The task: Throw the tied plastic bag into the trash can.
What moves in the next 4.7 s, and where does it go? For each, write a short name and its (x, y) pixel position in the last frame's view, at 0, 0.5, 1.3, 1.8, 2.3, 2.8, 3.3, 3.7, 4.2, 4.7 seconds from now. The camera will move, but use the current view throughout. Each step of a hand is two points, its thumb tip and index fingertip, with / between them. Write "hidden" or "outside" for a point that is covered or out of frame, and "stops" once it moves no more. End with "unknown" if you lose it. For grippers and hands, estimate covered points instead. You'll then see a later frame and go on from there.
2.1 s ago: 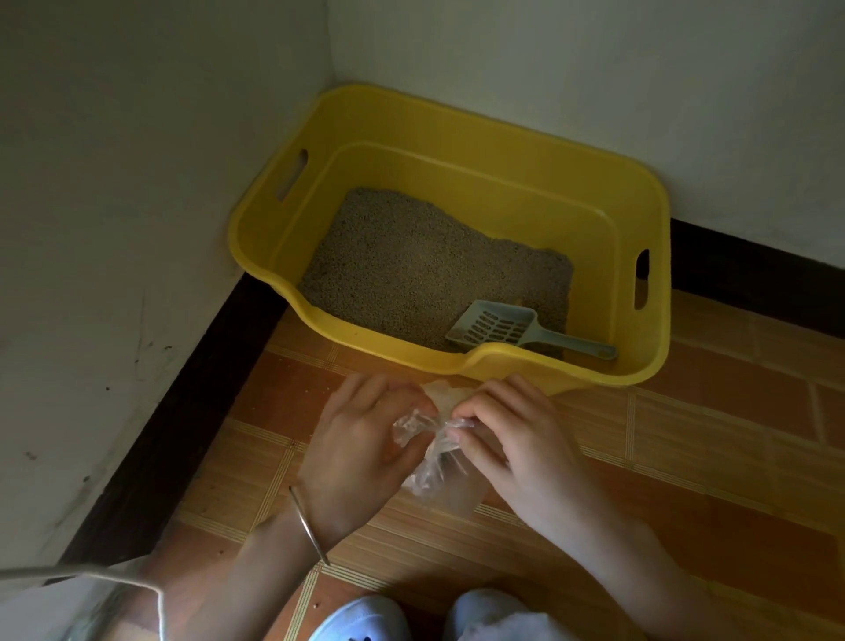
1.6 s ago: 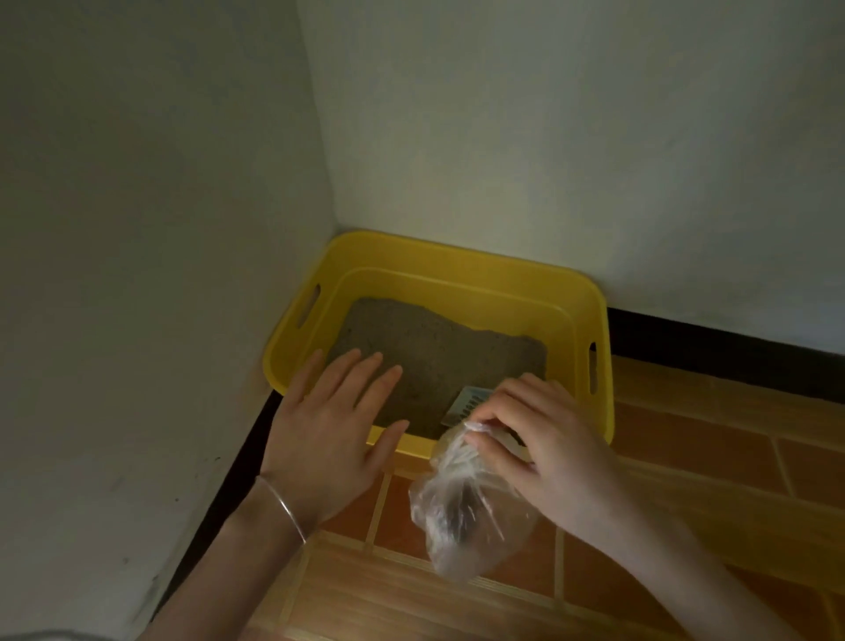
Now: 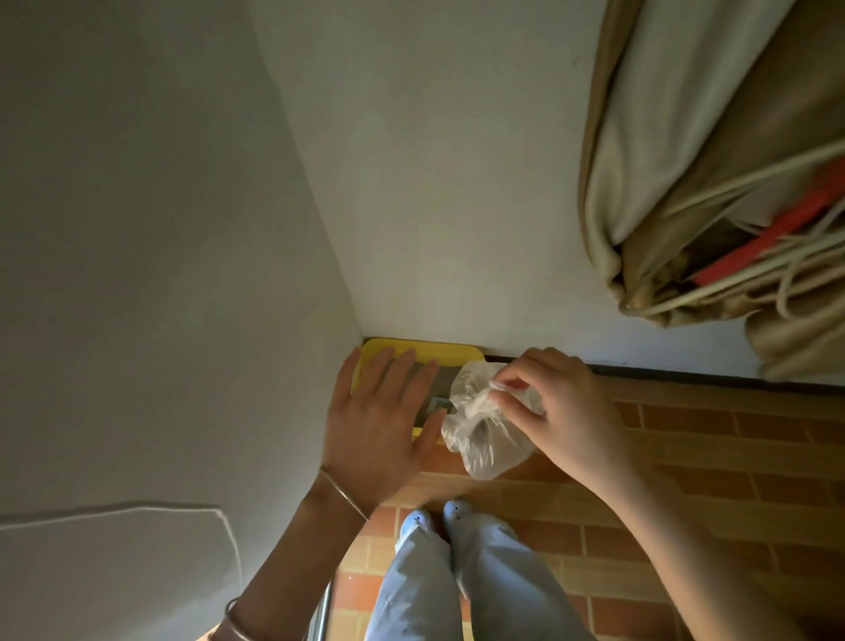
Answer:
small clear plastic bag of waste: (490, 423) (627, 493) outside outside outside outside outside outside outside outside
left hand: (436, 407)/(424, 367) (578, 460)/(571, 413) outside outside outside outside outside outside outside outside
right hand: (492, 392)/(498, 388) (639, 468)/(642, 458) outside outside outside outside outside outside outside outside

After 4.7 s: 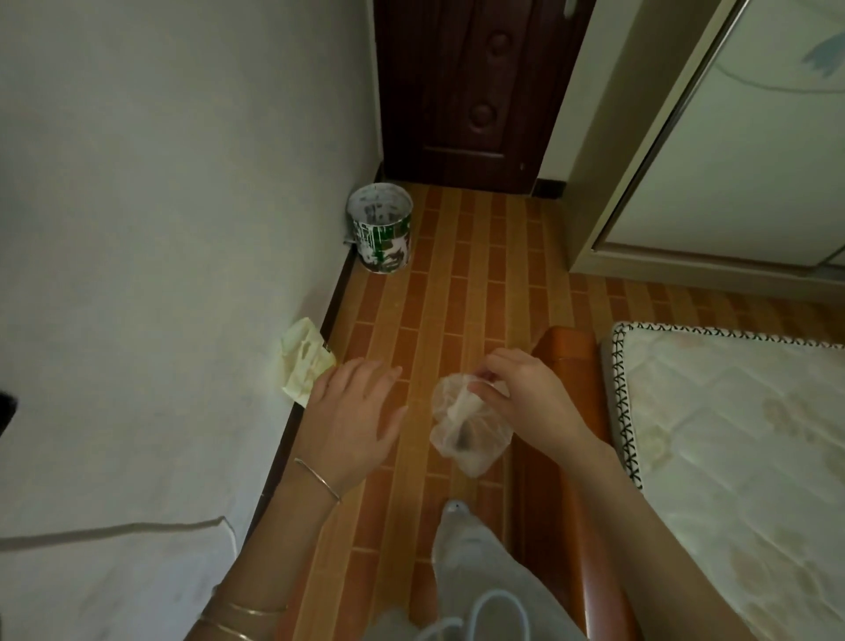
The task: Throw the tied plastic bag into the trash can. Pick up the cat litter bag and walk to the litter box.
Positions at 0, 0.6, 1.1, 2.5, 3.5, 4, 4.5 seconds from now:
small clear plastic bag of waste: (469, 424) (477, 291) (433, 203) (423, 128) (378, 140) (385, 144) (385, 144)
left hand: (401, 405)/(394, 377) (416, 247)/(405, 239) (384, 159)/(380, 158) (389, 88)/(384, 94) (362, 93)/(357, 97) (368, 91)/(363, 97) (375, 52)/(365, 55)
right hand: (468, 383)/(470, 378) (472, 226)/(471, 226) (432, 147)/(432, 148) (412, 69)/(413, 75) (379, 95)/(376, 96) (386, 82)/(380, 82) (387, 49)/(375, 40)

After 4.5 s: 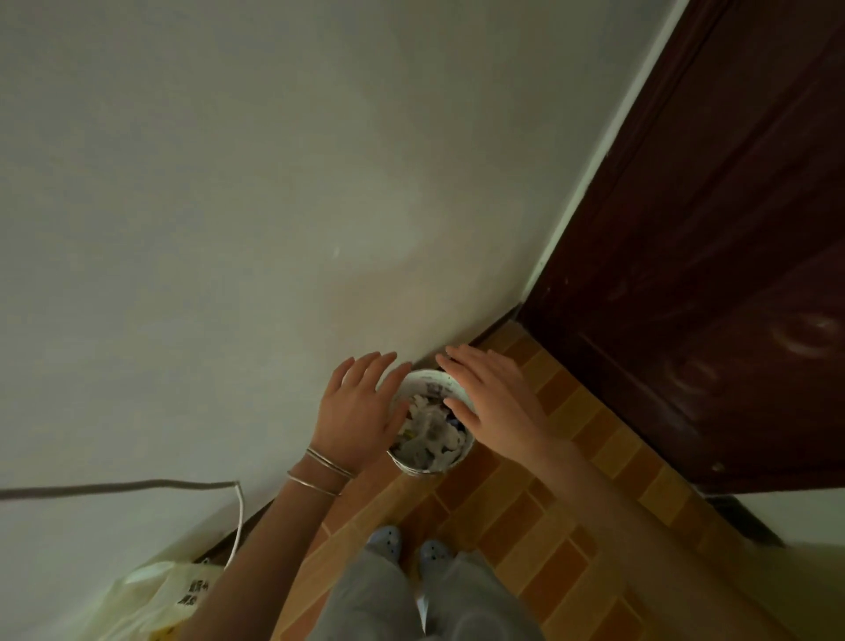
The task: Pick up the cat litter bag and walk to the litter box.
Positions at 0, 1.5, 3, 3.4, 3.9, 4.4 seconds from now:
cream and yellow cat litter bag: (158, 603) (158, 603) (158, 603) (158, 603) (158, 603) (148, 617)
left hand: (405, 399)/(402, 369) outside outside outside outside outside/(60, 633)
right hand: (445, 396)/(441, 355) outside outside outside outside (132, 619)/(127, 575)

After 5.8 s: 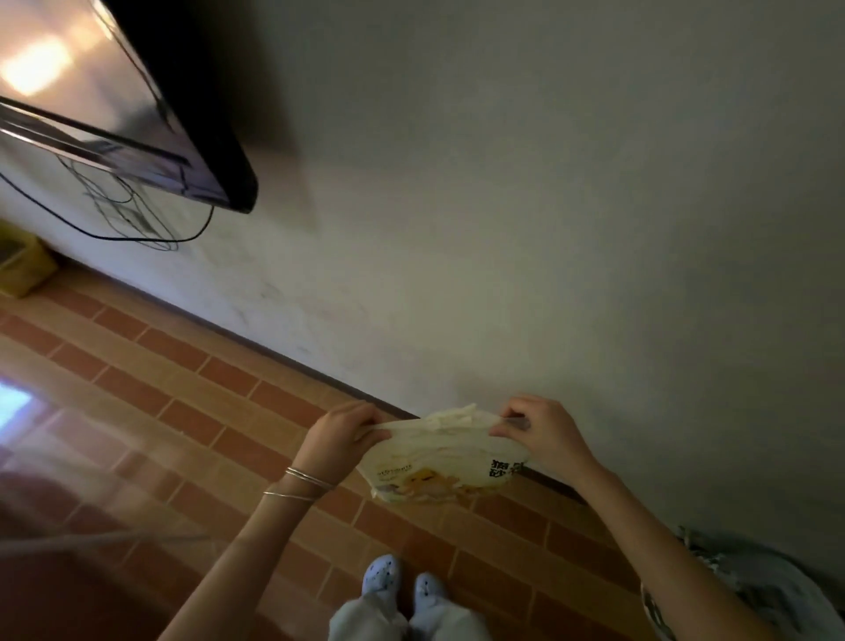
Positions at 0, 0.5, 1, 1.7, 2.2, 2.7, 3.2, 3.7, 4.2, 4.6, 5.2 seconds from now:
cream and yellow cat litter bag: (440, 459) (340, 492) (124, 541) outside outside outside outside outside outside outside outside
left hand: (390, 428)/(379, 432) (270, 483)/(258, 490) (21, 544)/(22, 551) outside outside outside outside outside outside outside outside
right hand: (485, 430)/(502, 428) (383, 442)/(399, 434) (170, 469)/(169, 462) outside outside outside outside outside outside outside outside

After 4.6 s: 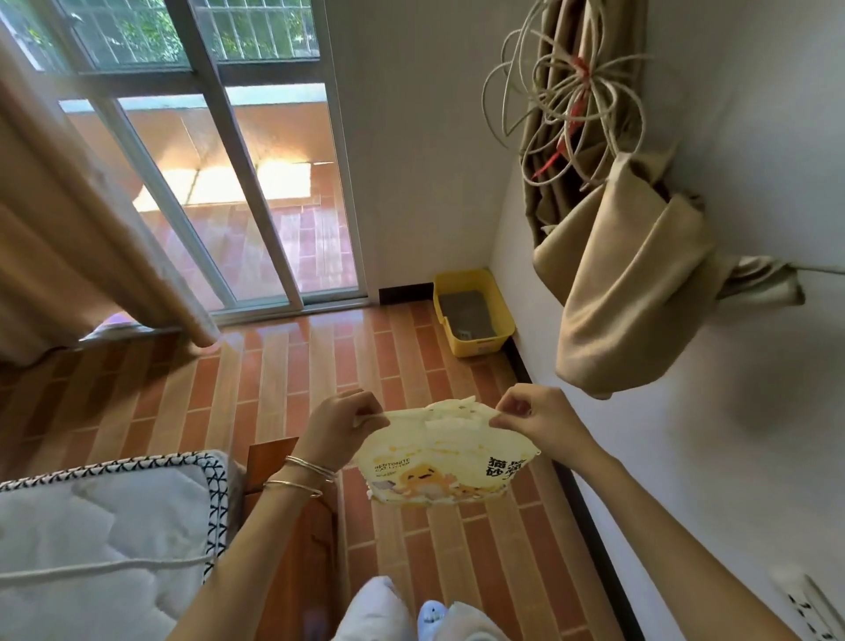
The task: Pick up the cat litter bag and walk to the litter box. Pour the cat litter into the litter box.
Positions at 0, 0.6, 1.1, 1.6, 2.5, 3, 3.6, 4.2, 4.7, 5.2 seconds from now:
cream and yellow cat litter bag: (441, 453) (387, 345) (375, 301) (399, 228) (411, 185) (404, 239) (407, 302) (425, 304) (421, 308) (435, 322)
left hand: (384, 422)/(376, 421) (350, 319)/(346, 316) (348, 278)/(343, 276) (375, 211)/(371, 211) (401, 170)/(400, 172) (401, 222)/(403, 221) (401, 289)/(400, 286) (439, 279)/(439, 278) (415, 297)/(422, 286) (395, 335)/(408, 319)
right hand: (487, 422)/(497, 419) (427, 327)/(436, 327) (411, 289)/(419, 288) (431, 217)/(437, 218) (432, 187)/(433, 186) (416, 247)/(417, 246) (416, 307)/(418, 309) (454, 299)/(457, 301) (437, 316)/(448, 311) (406, 352)/(423, 350)

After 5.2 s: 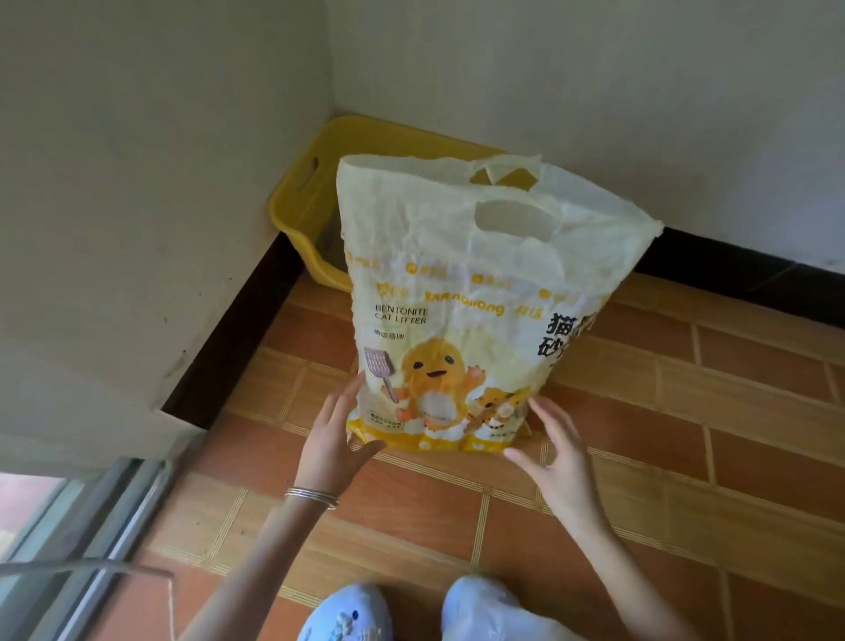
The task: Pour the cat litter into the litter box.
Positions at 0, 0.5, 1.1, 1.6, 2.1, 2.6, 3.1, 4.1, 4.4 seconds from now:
cream and yellow cat litter bag: (465, 307) (462, 297) (435, 273) (435, 265) (429, 265) (433, 252) (431, 246) (427, 266) (420, 281)
left hand: (384, 447)/(366, 377) (394, 440)/(372, 369) (386, 415)/(378, 362) (368, 391)/(360, 355) (360, 345)/(355, 327) (359, 300)/(347, 290) (351, 253)/(342, 250) (345, 300)/(337, 291) (350, 364)/(338, 345)
right hand: (504, 450)/(527, 396) (475, 444)/(508, 390) (478, 411)/(489, 373) (481, 394)/(490, 353) (488, 355)/(496, 342) (503, 314)/(508, 303) (512, 273)/(520, 260) (506, 324)/(514, 314) (486, 387)/(498, 374)

